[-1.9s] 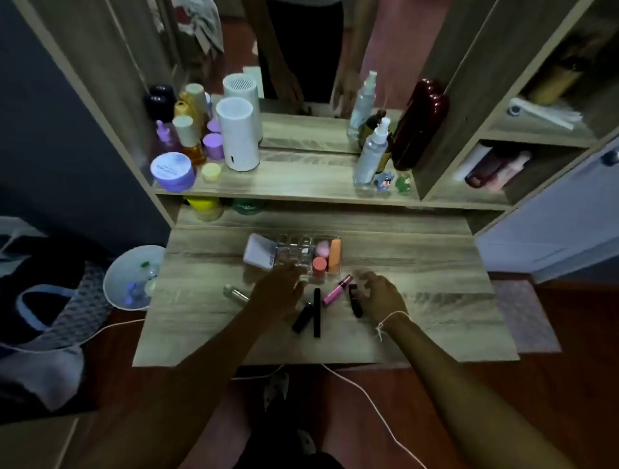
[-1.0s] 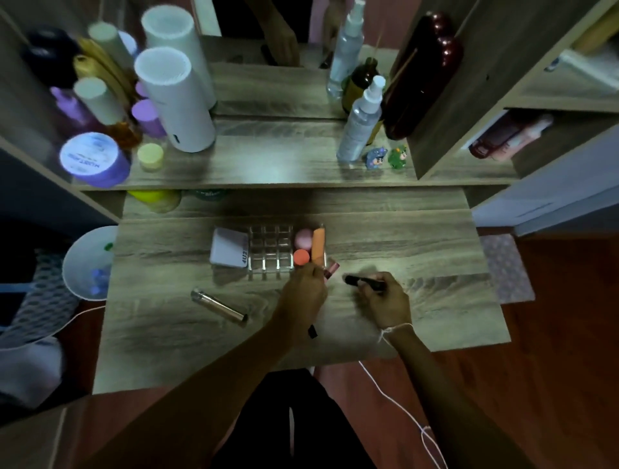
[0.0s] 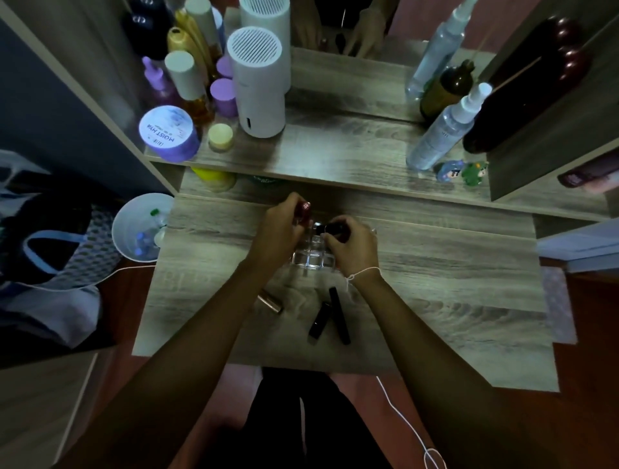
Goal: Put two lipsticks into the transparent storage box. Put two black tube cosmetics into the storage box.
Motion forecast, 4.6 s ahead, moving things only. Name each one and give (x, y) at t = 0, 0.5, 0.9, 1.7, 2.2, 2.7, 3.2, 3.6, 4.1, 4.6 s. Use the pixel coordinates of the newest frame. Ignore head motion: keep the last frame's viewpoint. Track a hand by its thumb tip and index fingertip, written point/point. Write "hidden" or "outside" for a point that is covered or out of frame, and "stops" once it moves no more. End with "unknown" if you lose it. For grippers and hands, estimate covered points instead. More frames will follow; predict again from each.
black lipstick: (332, 229) (326, 229) (325, 227) (318, 229) stops
short black tube with silver end: (320, 320) (320, 320) (320, 320) (320, 320) (317, 312) (294, 265) (297, 232) (303, 235) stops
long slim black tube: (339, 315) (339, 315) (339, 315) (339, 315) (353, 310) (351, 307) (340, 282) (340, 265) (343, 251) (333, 243)
left hand: (305, 224)/(306, 207) (300, 233)/(304, 215) (301, 228)/(301, 213) (305, 286)/(307, 277) (321, 325)/(318, 305) (303, 275)/(297, 259) (297, 243)/(301, 226) (298, 243)/(305, 226) (293, 245)/(298, 227) (297, 301)/(300, 275)
right hand: (322, 236)/(327, 225) (323, 239)/(327, 225) (324, 234)/(326, 224) (340, 280)/(339, 274) (349, 321)/(354, 304) (346, 304)/(355, 308) (337, 282)/(343, 282) (337, 265)/(342, 258) (341, 252)/(345, 245) (328, 245)/(335, 238)

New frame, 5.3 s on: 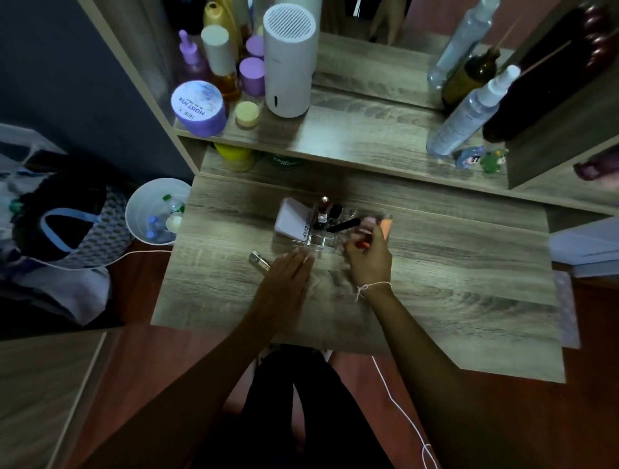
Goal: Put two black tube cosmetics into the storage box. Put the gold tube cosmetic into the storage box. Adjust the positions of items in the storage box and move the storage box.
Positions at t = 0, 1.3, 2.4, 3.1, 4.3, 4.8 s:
gold tube cosmetic: (263, 263) (286, 276) (309, 240) (318, 236) stops
left hand: (309, 280)/(310, 259) (280, 283)/(277, 273) (317, 237)/(314, 233) (271, 257)/(261, 229) (272, 217)/(276, 190) (291, 222)/(305, 197)
right hand: (347, 239)/(356, 226) (320, 305)/(329, 274) (336, 300)/(357, 271) (369, 272)/(394, 247) (355, 238)/(366, 216) (343, 227)/(345, 217)

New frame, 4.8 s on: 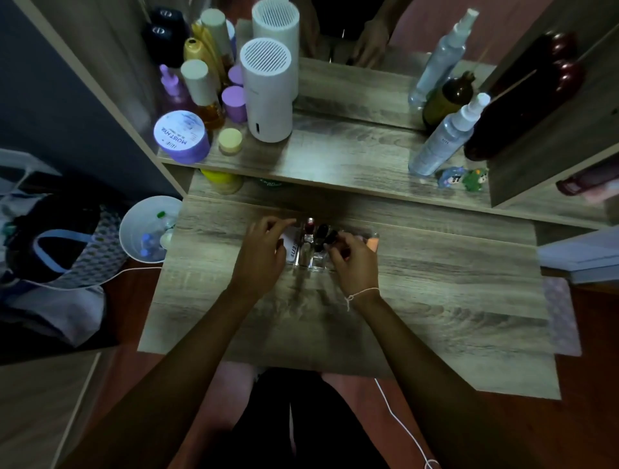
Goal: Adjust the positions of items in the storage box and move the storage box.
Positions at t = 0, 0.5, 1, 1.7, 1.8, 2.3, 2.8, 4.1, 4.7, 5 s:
pink lipstick: (309, 225) (309, 225) (309, 225) (309, 225) (309, 225) (309, 225) (309, 225) (309, 225) (365, 234) (389, 237)
black lipstick: (322, 231) (322, 231) (322, 231) (322, 231) (322, 231) (322, 231) (322, 231) (322, 231) (376, 239) (399, 240)
short black tube with silver end: (308, 239) (308, 239) (308, 239) (308, 239) (308, 239) (308, 239) (308, 239) (308, 239) (359, 246) (383, 250)
long slim black tube: (328, 240) (324, 237) (324, 239) (322, 238) (323, 237) (323, 238) (323, 238) (329, 241) (370, 246) (392, 248)
gold tube cosmetic: (305, 255) (305, 255) (305, 255) (305, 255) (305, 255) (305, 255) (305, 255) (305, 255) (359, 262) (383, 265)
transparent storage box: (320, 250) (320, 250) (320, 250) (320, 250) (320, 250) (320, 250) (320, 250) (328, 249) (370, 256) (392, 258)
left hand: (277, 244)/(290, 219) (279, 252)/(290, 227) (278, 251)/(285, 229) (294, 281)/(305, 238) (295, 288)/(309, 246) (293, 290)/(310, 247) (292, 290)/(309, 246) (279, 279)/(253, 234) (321, 286)/(308, 242) (341, 288)/(338, 249)
right hand: (329, 247)/(331, 237) (327, 247)/(329, 238) (328, 251)/(330, 241) (327, 250)/(329, 240) (327, 249)/(329, 239) (327, 249)/(329, 240) (327, 251)/(330, 242) (358, 273)/(388, 257) (397, 282)/(427, 268) (417, 286)/(448, 273)

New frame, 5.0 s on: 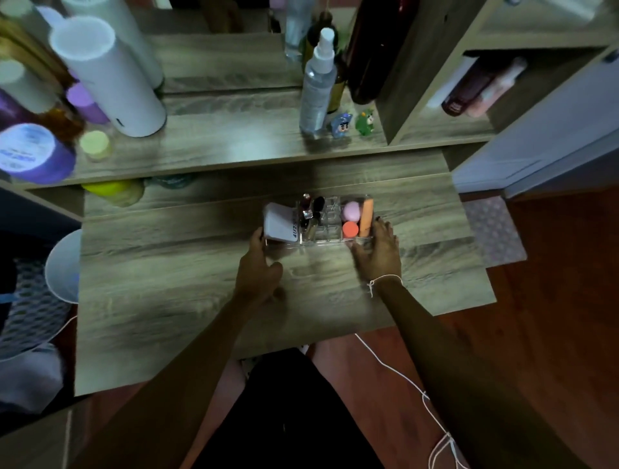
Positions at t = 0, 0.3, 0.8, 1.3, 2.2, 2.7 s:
pink lipstick: (306, 201) (328, 195) (355, 186) (372, 182) (384, 180) (385, 180)
black lipstick: (319, 202) (338, 198) (365, 189) (381, 184) (391, 184) (390, 185)
short black tube with silver end: (307, 216) (327, 211) (354, 202) (372, 196) (384, 195) (384, 195)
long slim black tube: (317, 212) (335, 207) (362, 199) (379, 194) (390, 193) (391, 193)
gold tube cosmetic: (310, 230) (332, 223) (359, 214) (377, 209) (388, 208) (386, 208)
transparent storage box: (319, 221) (338, 216) (363, 207) (378, 202) (387, 201) (387, 201)
left hand: (275, 265)/(262, 227) (296, 259)/(283, 222) (324, 251)/(314, 217) (341, 249)/(330, 212) (352, 247)/(341, 209) (350, 248)/(340, 209)
right hand: (349, 241)/(375, 220) (367, 235)/(391, 214) (392, 226)/(412, 207) (405, 219)/(422, 201) (413, 219)/(433, 201) (418, 225)/(444, 210)

